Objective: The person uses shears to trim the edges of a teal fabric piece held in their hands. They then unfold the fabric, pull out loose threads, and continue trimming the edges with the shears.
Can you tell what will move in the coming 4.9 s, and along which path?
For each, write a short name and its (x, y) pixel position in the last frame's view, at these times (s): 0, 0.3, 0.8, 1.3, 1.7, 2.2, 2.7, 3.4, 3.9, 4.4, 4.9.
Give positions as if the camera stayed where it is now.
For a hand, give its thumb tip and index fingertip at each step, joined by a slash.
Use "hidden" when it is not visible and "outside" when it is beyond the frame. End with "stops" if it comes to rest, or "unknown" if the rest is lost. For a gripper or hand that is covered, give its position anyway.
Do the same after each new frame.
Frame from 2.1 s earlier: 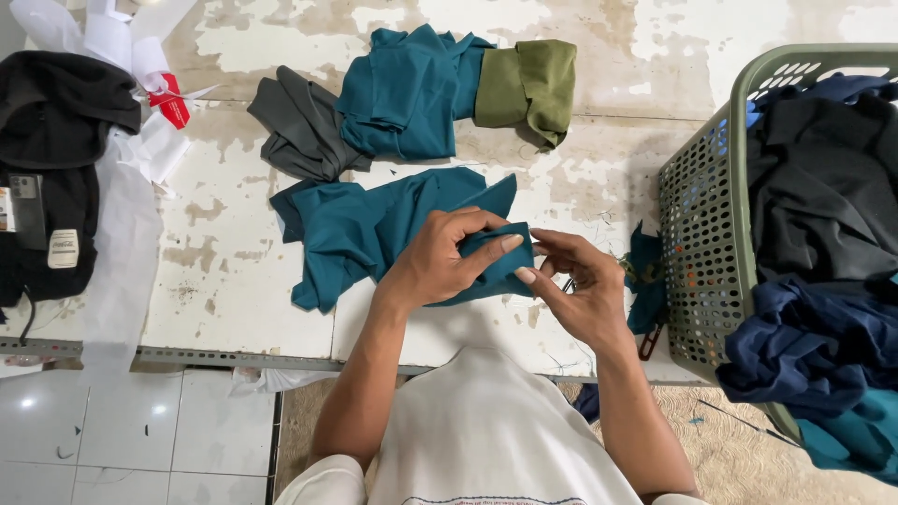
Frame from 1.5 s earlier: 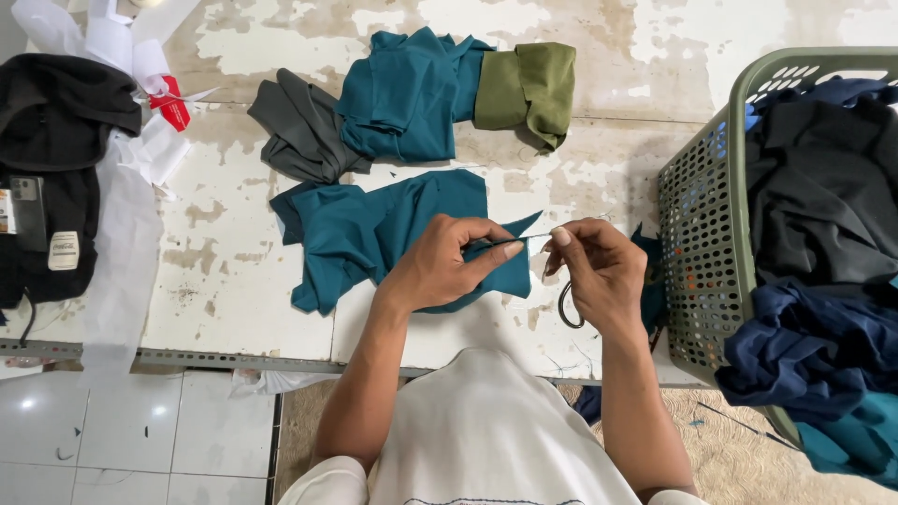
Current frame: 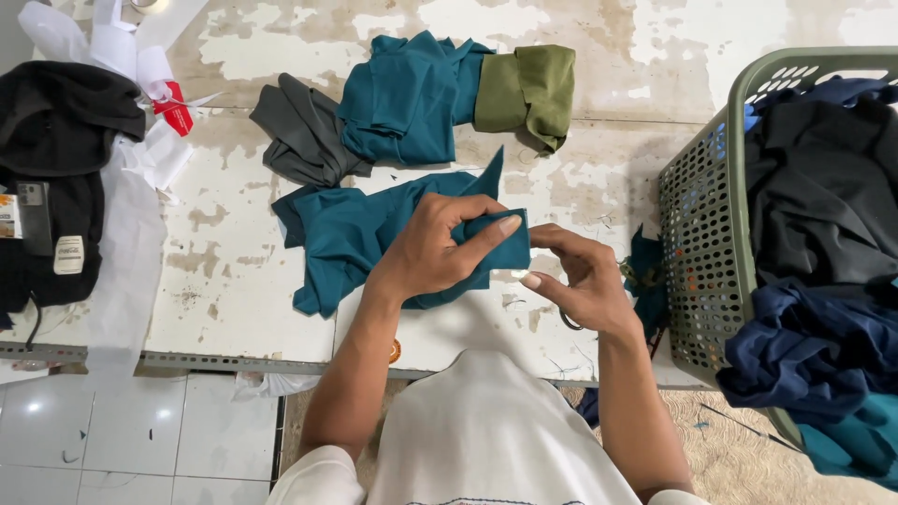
teal fabric piece: (484, 250) (483, 245) (461, 243) (468, 247) (457, 212) (451, 213) (438, 231) (450, 259) (450, 264) (449, 250) (415, 183)
left hand: (514, 219)/(514, 235) (519, 196)/(525, 208) (543, 164)/(545, 167) (542, 202)/(548, 212) (481, 94)/(475, 122) (480, 100)/(467, 133) (483, 142)/(486, 158) (522, 190)/(524, 211) (514, 189)/(515, 207) (500, 184)/(504, 202) (376, 19)/(377, 69)
right hand: (519, 280)/(517, 242) (537, 242)/(533, 238) (482, 240)/(489, 206) (489, 239)/(507, 235) (500, 279)/(506, 254) (542, 223)/(537, 217) (654, 191)/(639, 183) (547, 212)/(543, 176) (558, 208)/(579, 150) (487, 261)/(473, 253) (493, 296)/(496, 296)

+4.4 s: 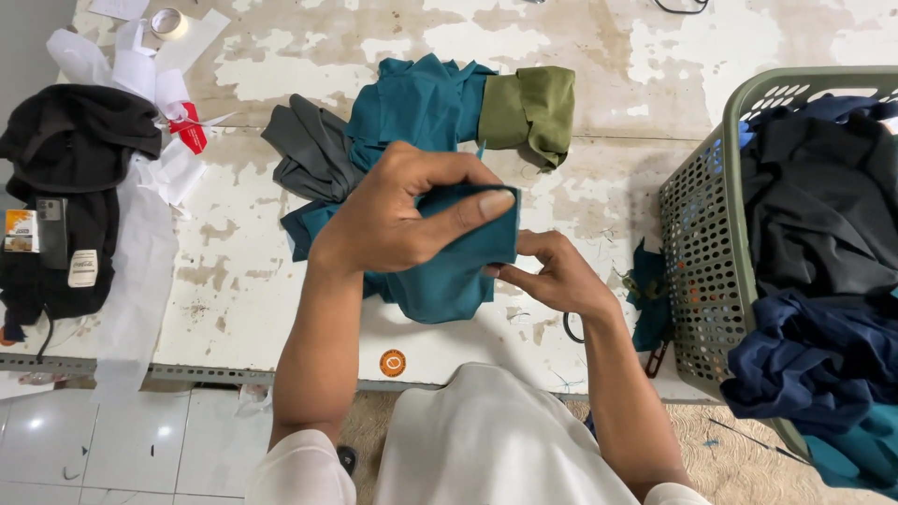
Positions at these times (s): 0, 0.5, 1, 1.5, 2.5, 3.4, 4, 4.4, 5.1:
teal fabric piece: (456, 260) (423, 196) (436, 186) (420, 188) (444, 202) (440, 237) (435, 238) (441, 247) (435, 217)
left hand: (505, 195)/(509, 212) (391, 46)/(391, 90) (407, 40)/(407, 84) (410, 52)/(414, 89) (415, 63)/(421, 86) (475, 153)/(478, 162) (465, 150)/(465, 162) (484, 168)/(493, 168) (433, 97)/(433, 106)
right hand: (492, 272)/(478, 264) (498, 305)/(501, 306) (502, 272)/(502, 253) (471, 260)/(481, 268) (582, 221)/(576, 217) (736, 189)/(728, 189) (604, 219)/(626, 193) (523, 217)/(521, 184) (483, 292)/(484, 290)

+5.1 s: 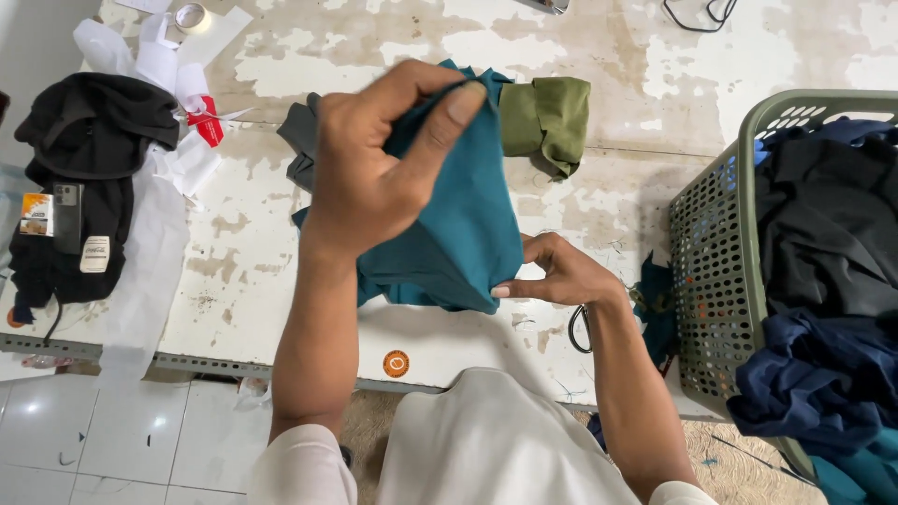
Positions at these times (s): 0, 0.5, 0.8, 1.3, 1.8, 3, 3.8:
teal fabric piece: (456, 217) (431, 189) (465, 273) (526, 287) (494, 287) (484, 294) (493, 294)
left hand: (470, 99)/(467, 108) (331, 24)/(343, 63) (449, 120)/(411, 53) (509, 264)/(516, 258) (510, 272)/(513, 264) (503, 275)/(518, 273) (499, 273)/(518, 268)
right hand: (496, 295)/(497, 294) (516, 320)/(529, 319) (503, 293)/(507, 302) (551, 278)/(541, 270) (515, 280)/(509, 260) (541, 252)/(535, 255) (524, 272)/(516, 271)

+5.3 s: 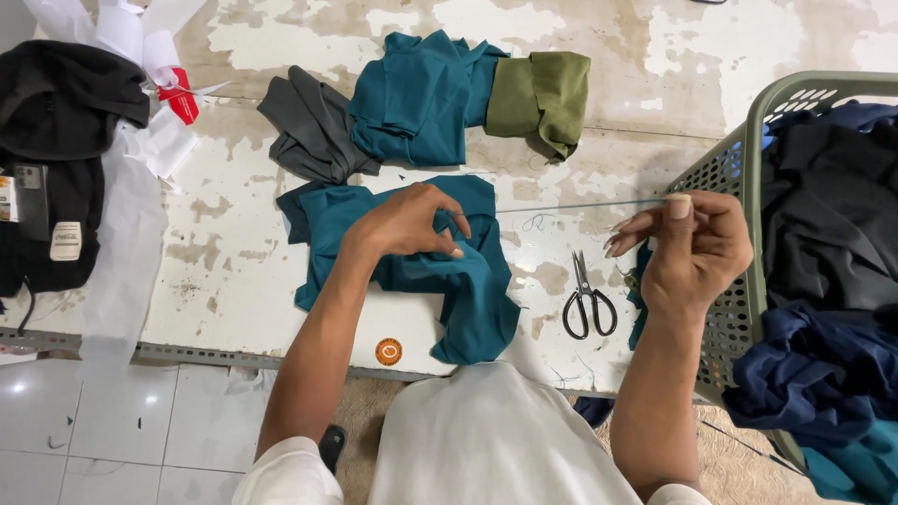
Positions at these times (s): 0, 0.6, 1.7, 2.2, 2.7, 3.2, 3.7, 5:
teal fabric piece: (470, 288) (459, 276) (456, 226) (529, 276) (519, 274) (486, 236) (463, 202) (477, 225)
left hand: (459, 258)/(464, 242) (476, 237)/(483, 211) (418, 136)/(414, 125) (505, 256)/(518, 224) (522, 235)/(529, 238) (469, 153)/(446, 189) (421, 42)/(399, 88) (454, 129)/(448, 179)
right hand: (680, 201)/(674, 208) (578, 232)/(592, 207) (520, 258)/(544, 261) (512, 256)/(528, 252) (533, 253)/(534, 239) (519, 300)/(532, 302) (506, 291)/(520, 295) (571, 218)/(552, 217)

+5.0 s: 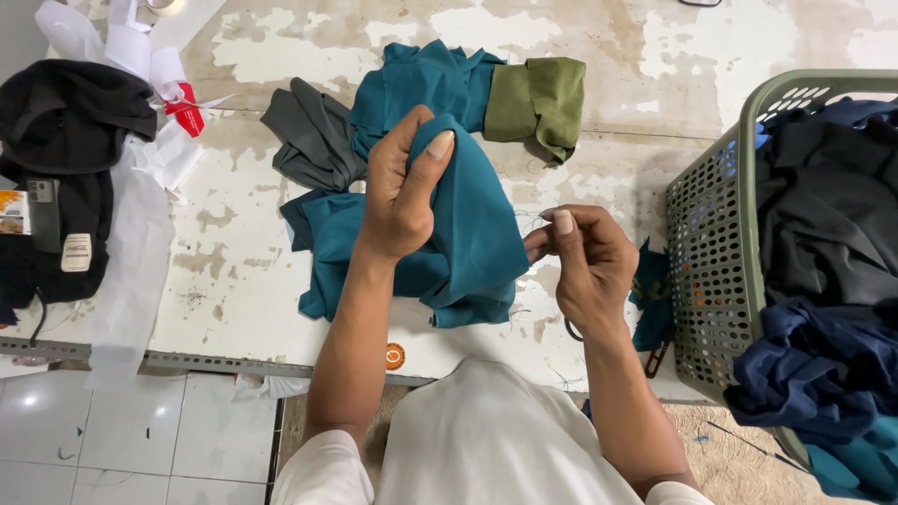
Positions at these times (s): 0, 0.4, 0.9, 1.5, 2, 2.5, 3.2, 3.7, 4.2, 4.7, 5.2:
teal fabric piece: (470, 224) (460, 247) (467, 255) (466, 264) (462, 265) (463, 277) (469, 274) (466, 266) (460, 268) (455, 255) (449, 250)
long teal thread: hidden hidden hidden hidden (547, 220) (536, 232) (523, 246) (532, 234) (565, 215) (590, 204) (595, 183)
left hand: (445, 132)/(441, 180) (456, 155)/(445, 196) (486, 180)/(474, 217) (500, 218)/(479, 222) (501, 222)/(490, 227) (503, 241)/(492, 251) (509, 273)/(500, 251) (501, 286)/(498, 260) (482, 252)/(475, 243) (481, 239)/(477, 217) (474, 217)/(459, 213)
right hand: (564, 216)/(545, 217) (588, 212)/(569, 208) (504, 245)/(501, 224) (541, 223)/(533, 223) (571, 217)/(562, 217) (513, 259)/(512, 252) (541, 248)/(537, 245) (562, 230)/(557, 231) (642, 209)/(635, 209) (703, 196)/(691, 204) (725, 173)/(711, 181)

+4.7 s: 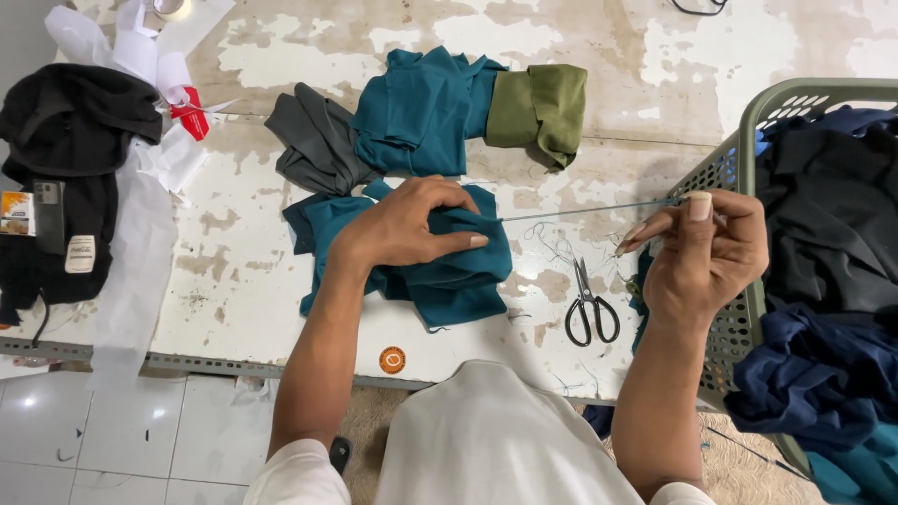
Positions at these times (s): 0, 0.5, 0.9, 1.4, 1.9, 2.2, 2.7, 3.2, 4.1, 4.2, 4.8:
teal fabric piece: (456, 260) (451, 254) (448, 258) (444, 261) (450, 252) (444, 238) (471, 272) (470, 273) (451, 269) (451, 275) (468, 289)
black-handled shears: (588, 303) (588, 303) (588, 303) (588, 303) (588, 303) (588, 303) (588, 303) (588, 303) (584, 297) (582, 306) (628, 310)
long teal thread: (589, 210) (595, 191) (616, 190) (634, 198) (607, 234) (588, 244) stops
left hand: (482, 244)/(479, 221) (476, 221)/(460, 218) (447, 219)/(447, 196) (444, 220)/(438, 199) (468, 210)/(465, 197) (446, 183)/(406, 220) (503, 258)/(470, 269) (480, 240)/(474, 248) (452, 203)/(445, 240) (452, 207)/(449, 244) (484, 255)/(486, 255)
right hand: (702, 202)/(691, 210) (724, 180)/(711, 188) (782, 187)/(766, 193) (839, 208)/(816, 203) (634, 215)/(636, 223) (624, 226)/(630, 219) (513, 289)/(500, 243) (518, 281)/(510, 270) (573, 316)/(602, 308) (569, 318)/(599, 310) (608, 295)/(630, 295)

